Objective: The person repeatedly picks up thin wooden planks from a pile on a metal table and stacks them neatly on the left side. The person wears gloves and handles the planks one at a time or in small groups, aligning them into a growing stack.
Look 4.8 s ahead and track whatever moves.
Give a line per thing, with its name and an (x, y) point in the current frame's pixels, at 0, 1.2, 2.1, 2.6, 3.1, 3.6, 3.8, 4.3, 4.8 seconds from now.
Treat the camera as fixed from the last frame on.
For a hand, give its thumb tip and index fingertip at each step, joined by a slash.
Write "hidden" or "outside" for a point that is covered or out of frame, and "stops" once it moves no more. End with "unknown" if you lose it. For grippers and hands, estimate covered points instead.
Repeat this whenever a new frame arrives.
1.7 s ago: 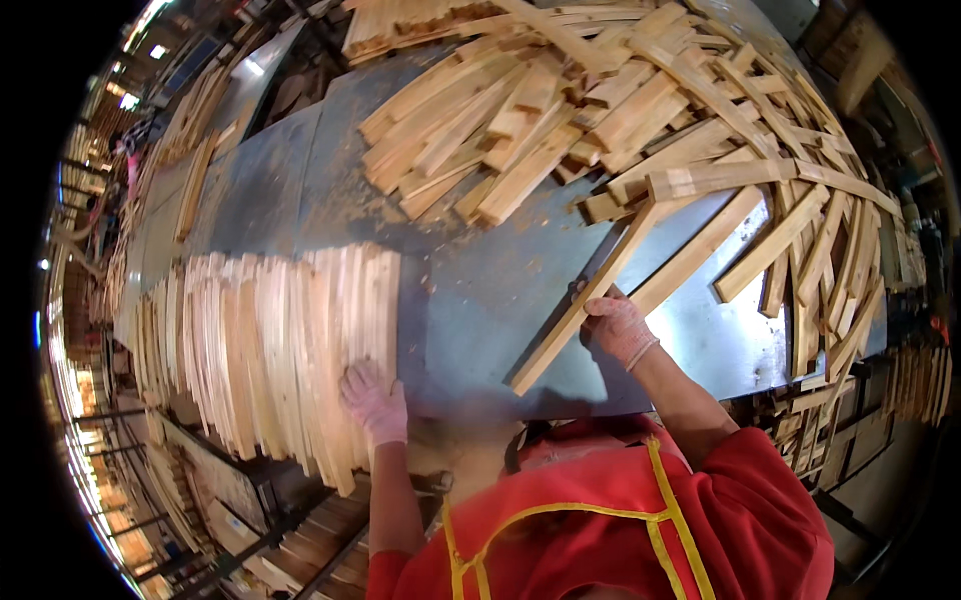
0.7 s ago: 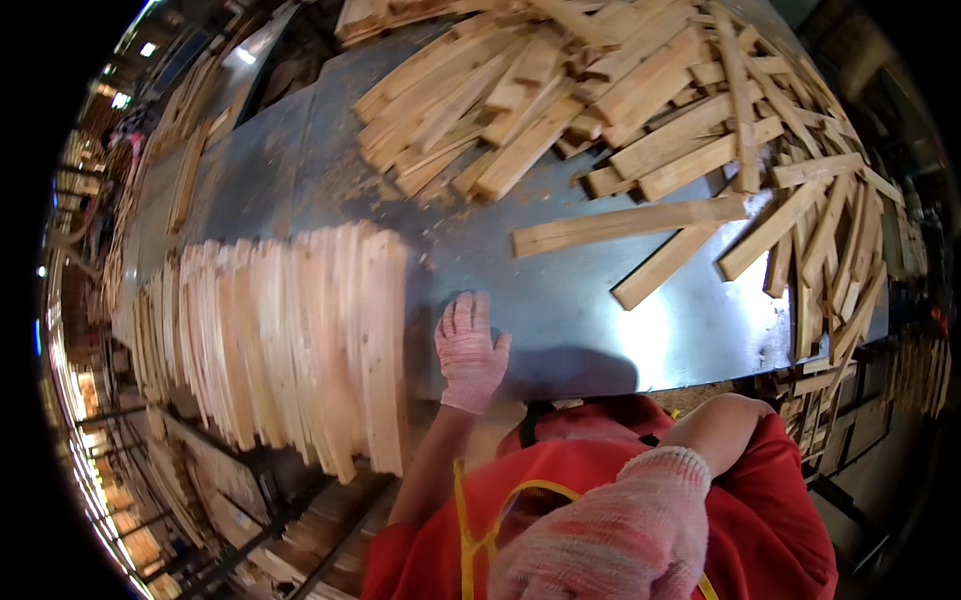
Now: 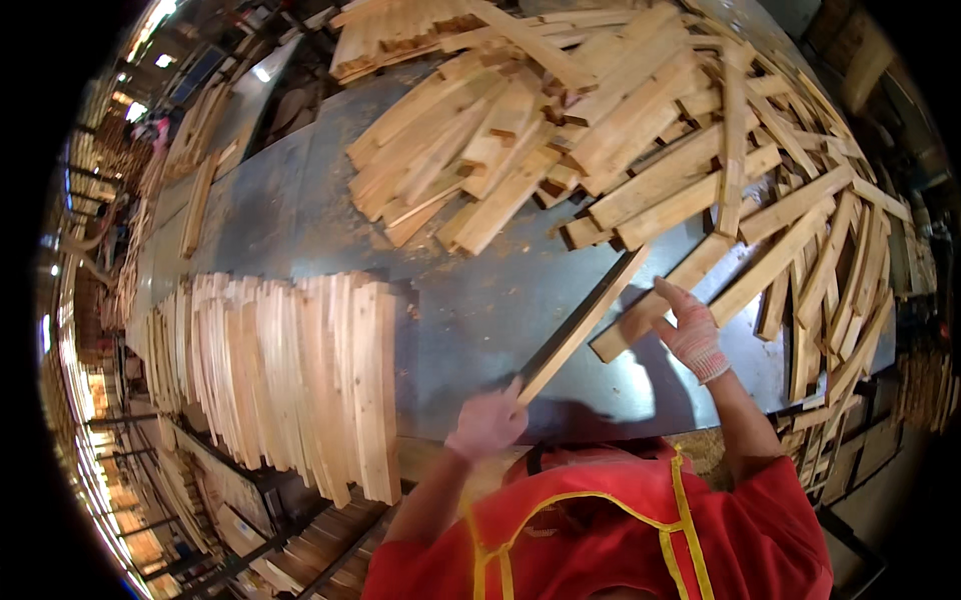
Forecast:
thin wooden plank: (586, 322) (388, 386) (388, 386) hidden hidden hidden hidden hidden hidden
thin wooden plank: (664, 294) (577, 336) (441, 364) (408, 388) (408, 388) (408, 388) hidden hidden hidden
thin wooden plank: (766, 267) (754, 256) (675, 379) (675, 379) (563, 353) (451, 401) (411, 403) (412, 385) (416, 396)
thin wooden plank: (733, 138) (733, 138) (733, 138) (631, 207) (545, 367) (480, 380) (438, 395) (424, 382) (429, 399)
thin wooden plank: hidden hidden hidden hidden (682, 202) (682, 202) (682, 202) (655, 222) (614, 330)
left hand: (523, 412)/(515, 382) (522, 409)/(507, 369) (436, 456)/(410, 437) (549, 318)/(528, 266) (512, 455)/(491, 412) (500, 441)/(471, 403) (472, 420)/(423, 388) (439, 421)/(406, 382) (527, 420)/(491, 376)
right hand: (654, 321)/(657, 279) (704, 251)/(703, 252) (579, 374)/(577, 365) (644, 277)/(656, 272) (574, 315)/(575, 290) (491, 382)/(496, 358) (449, 390)/(462, 374) (627, 251)/(623, 211) (600, 347)/(598, 342)

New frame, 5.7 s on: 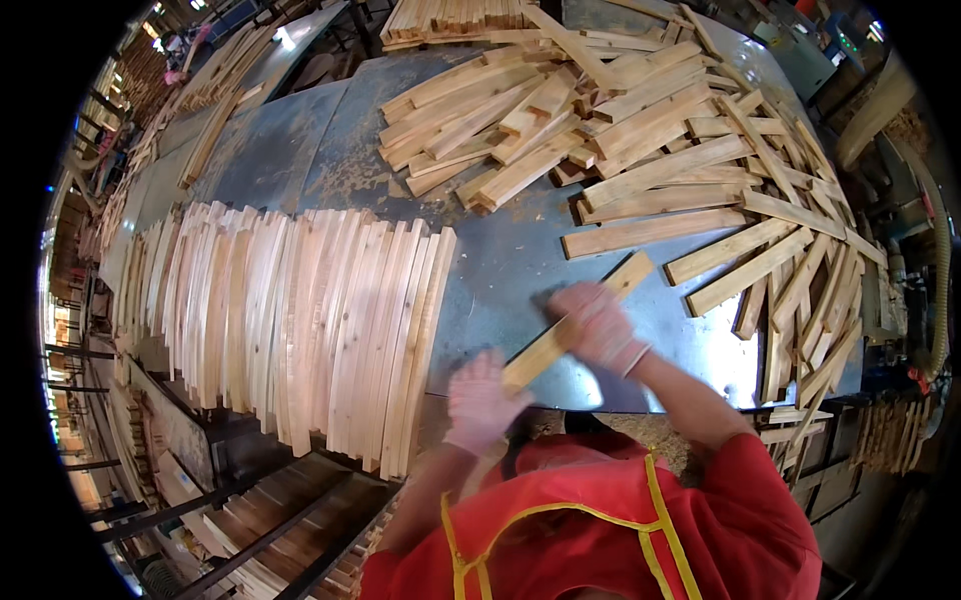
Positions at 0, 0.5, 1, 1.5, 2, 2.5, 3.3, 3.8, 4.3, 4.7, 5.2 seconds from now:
thin wooden plank: (653, 231) (607, 249) (500, 307) (509, 339) (494, 328) (437, 348) hidden hidden hidden hidden hidden
thin wooden plank: (426, 348) (426, 348) (426, 348) (445, 346) (429, 313) hidden hidden hidden hidden hidden hidden
thin wooden plank: (578, 319) (537, 336) (504, 298) (507, 328) (488, 323) (424, 340) hidden hidden hidden hidden hidden
thin wooden plank: hidden hidden hidden (566, 258) (566, 258) (628, 229) (653, 249) (474, 329) (439, 334) (433, 343) hidden
thin wooden plank: hidden hidden hidden hidden hidden (752, 290) (679, 216) (509, 347) (451, 344) (448, 352) (448, 352)
thin wooden plank: hidden hidden hidden hidden hidden hidden (721, 193) (721, 193) (709, 207) (654, 300) (623, 310)
thin wooden plank: hidden hidden hidden hidden hidden (824, 222) (824, 222) (824, 222) (824, 222) (824, 222) (722, 237)
left hand: (516, 394)/(495, 348) (506, 433)/(497, 396) (526, 390)/(499, 362) (446, 405)/(435, 372) (420, 412)/(404, 365) (320, 394)/(291, 364) (573, 350)/(555, 307) (490, 449)/(467, 424) (436, 407)/(422, 379) (506, 405)/(488, 367) (560, 401)/(547, 374)
right hand: (567, 326)/(555, 306) (655, 261)/(634, 231) (508, 338)/(529, 304) (508, 350)/(523, 327) (482, 342)/(498, 321) (571, 268)/(567, 229) (674, 235)/(674, 196) (490, 322)/(515, 305) (624, 229)/(625, 196) (627, 292)/(619, 277) (689, 246)/(683, 224)

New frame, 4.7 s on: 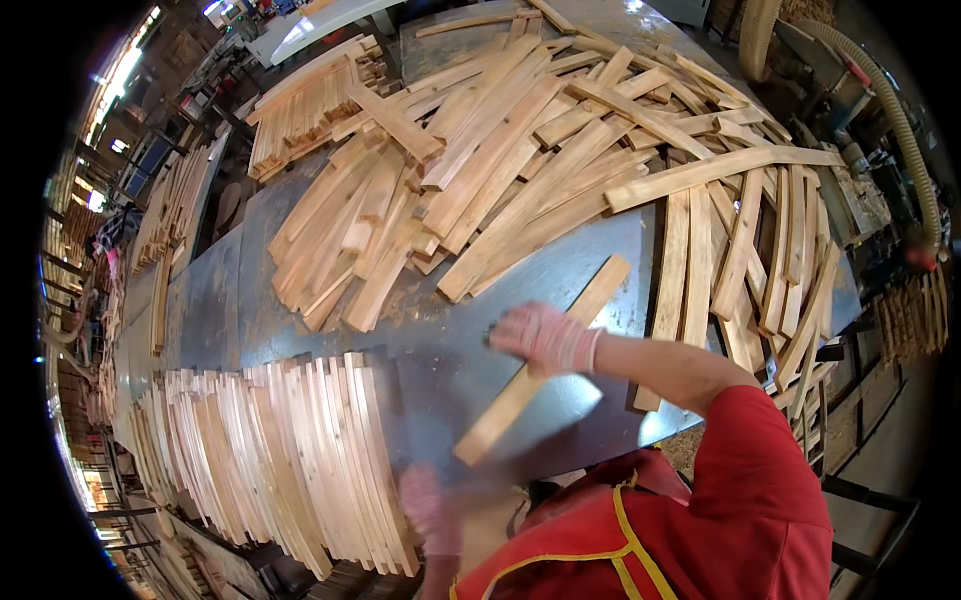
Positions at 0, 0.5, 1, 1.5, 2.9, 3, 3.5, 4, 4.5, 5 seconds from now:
thin wooden plank: (544, 360) (518, 379) (386, 425) (378, 447) hidden hidden hidden hidden hidden hidden
thin wooden plank: (721, 165) (581, 270) (336, 505) (380, 454) hidden hidden hidden hidden hidden hidden
thin wooden plank: (533, 202) (533, 202) (533, 202) (534, 218) (415, 436) (413, 440) (410, 452) hidden hidden hidden
thin wooden plank: hidden hidden (590, 199) (590, 199) (571, 213) (565, 225) (558, 326) (465, 431) (286, 495) (290, 475)
thin wooden plank: hidden hidden hidden hidden (559, 202) (561, 210) (515, 339) stops
thin wooden plank: hidden hidden hidden (642, 230) (642, 230) (642, 230) (641, 222) (543, 403) (425, 462) (432, 429)
thin wooden plank: hidden hidden hidden hidden (660, 183) (660, 183) (660, 183) (660, 183) (660, 183) (568, 287)
left hand: (460, 486)/(424, 464) (500, 475)/(481, 452) (450, 496)/(416, 480) (422, 490)/(381, 469) (441, 495)/(409, 468) (433, 500)/(400, 476) (542, 468)/(509, 433) (483, 499)/(485, 477) (345, 533)/(317, 525) (484, 504)/(448, 473)
right hand: (521, 355)/(507, 346) (579, 274)/(568, 250) (398, 413)/(422, 388) (458, 308)/(449, 300) (472, 289)/(452, 271) (469, 290)/(458, 281) (610, 260)/(638, 233) (553, 417)/(548, 399) (453, 524)/(455, 499) (566, 272)/(568, 232)

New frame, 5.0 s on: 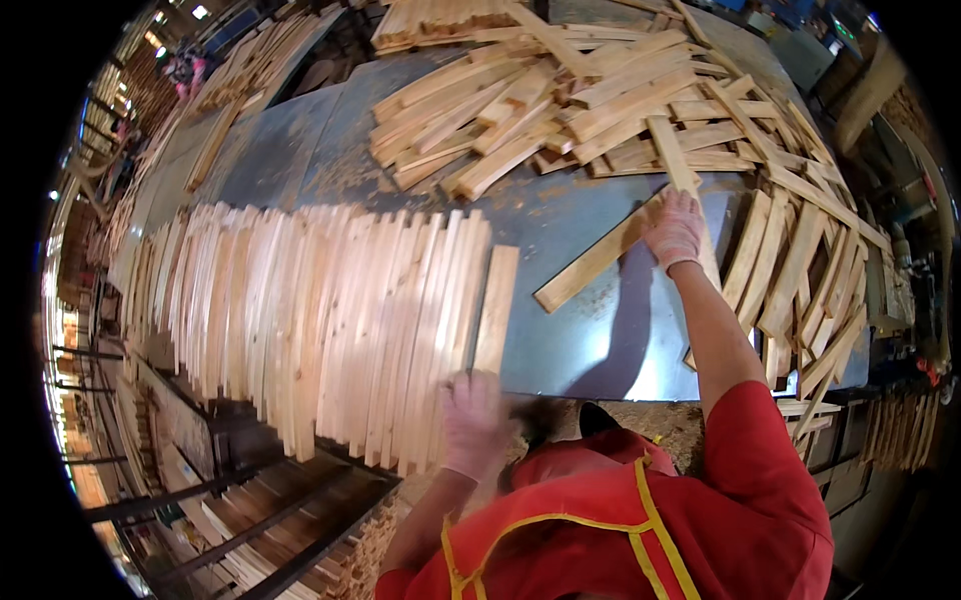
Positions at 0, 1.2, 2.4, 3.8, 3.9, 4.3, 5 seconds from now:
thin wooden plank: (601, 256) (609, 307) (544, 315) hidden hidden hidden hidden
thin wooden plank: (691, 210) (690, 199) (623, 277) (545, 346) (519, 351) hidden hidden
bundle of wooden planks: hidden hidden hidden (449, 350) (451, 351) (531, 331) (536, 289)
left hand: (507, 420)/(484, 375) (514, 405)/(499, 366) (548, 428)/(551, 410) (368, 462)/(374, 454) (374, 454)/(380, 444) (475, 455)/(456, 435) (500, 315)/(448, 304)
right hand: (656, 222)/(670, 189) (578, 338)/(573, 328) (624, 302)/(615, 273) (552, 317)/(562, 308) (529, 324)/(534, 332) (566, 297)/(583, 271) (582, 269)/(583, 249)

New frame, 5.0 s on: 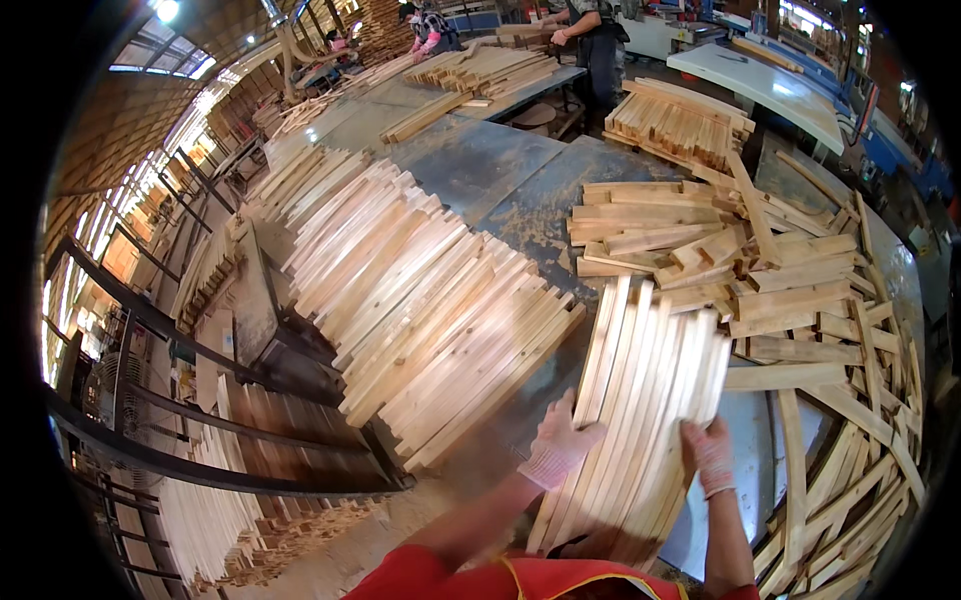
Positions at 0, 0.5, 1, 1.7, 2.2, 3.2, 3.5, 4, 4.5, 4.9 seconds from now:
bundle of wooden planks: (638, 420) (601, 466) (559, 430) (537, 425) (540, 446) (546, 444) (545, 435) (544, 428) (547, 418) (529, 410)
thin wooden plank: (781, 376) (781, 376) (781, 376) (658, 339) (635, 469) (616, 458) (611, 467) (604, 451) (620, 435) hidden
thin wooden plank: hidden hidden hidden hidden hidden (505, 406) (507, 390) (444, 321) (432, 326) (432, 326)
left hand: (603, 426)/(565, 391) (553, 445)/(562, 400) (484, 409)/(499, 393) (569, 500)/(586, 469) (454, 483)/(452, 473) (430, 434)/(449, 439) (445, 451)/(453, 409) (386, 369)/(376, 348) (579, 503)/(576, 454) (598, 421)/(583, 397)
right hand: (684, 424)/(693, 407) (671, 477)/(708, 450) (600, 488)/(620, 462) (712, 381)/(717, 339) (657, 467)/(660, 460) (630, 477)/(615, 460) (606, 487)/(624, 466) (596, 456)/(616, 450) (656, 342)/(662, 338) (647, 436)/(655, 412)

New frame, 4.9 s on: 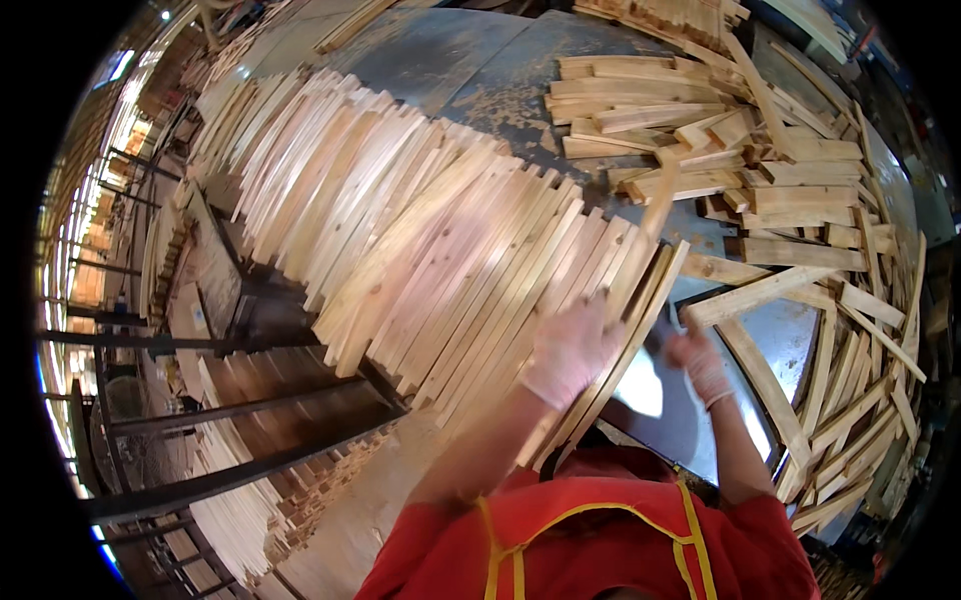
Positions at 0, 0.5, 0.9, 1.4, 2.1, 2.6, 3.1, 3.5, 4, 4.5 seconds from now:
bundle of wooden planks: (533, 322) (508, 340) (501, 345) (586, 354) (434, 511) (291, 597) (204, 519) (207, 473) (221, 509) hidden
left hand: (614, 329)/(592, 301) (396, 335)/(383, 304) (390, 372)/(413, 365) (546, 403)/(537, 390) (468, 559)/(400, 529) outside (235, 546)/(221, 529) (229, 479)/(230, 470) (233, 517)/(209, 506) (439, 463)/(421, 422)
right hand: (661, 339)/(666, 310) (591, 365)/(620, 341) (601, 353)/(616, 338) (664, 344)/(675, 339) (538, 475)/(529, 444) (335, 567)/(327, 546) (220, 483)/(207, 443) (246, 521)/(219, 499) (299, 528)/(282, 501) (518, 483)/(533, 456)

